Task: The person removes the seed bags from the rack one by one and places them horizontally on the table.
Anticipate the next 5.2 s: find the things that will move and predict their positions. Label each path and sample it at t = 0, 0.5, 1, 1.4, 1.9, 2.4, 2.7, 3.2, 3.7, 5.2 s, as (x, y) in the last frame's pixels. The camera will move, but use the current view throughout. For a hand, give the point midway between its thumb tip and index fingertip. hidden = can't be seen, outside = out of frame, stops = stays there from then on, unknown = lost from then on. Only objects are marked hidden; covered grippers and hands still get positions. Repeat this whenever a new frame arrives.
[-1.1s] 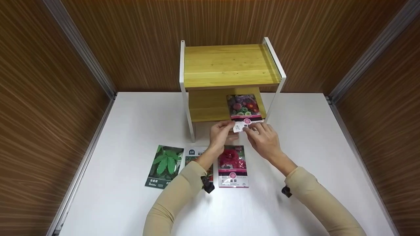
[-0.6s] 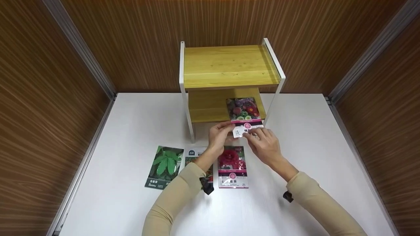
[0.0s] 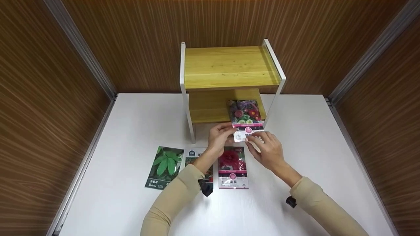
seed bag with multicolored flowers: (247, 120) (247, 124) (247, 126) (247, 129) (248, 132) (248, 137) (248, 139) (248, 146) (251, 152) (264, 159)
left hand: (238, 125) (237, 130) (238, 133) (238, 136) (239, 139) (239, 143) (239, 145) (240, 151) (242, 157) (256, 162)
right hand: (250, 138) (263, 127) (267, 122) (264, 126) (263, 127) (264, 131) (263, 134) (263, 141) (266, 146) (278, 153)

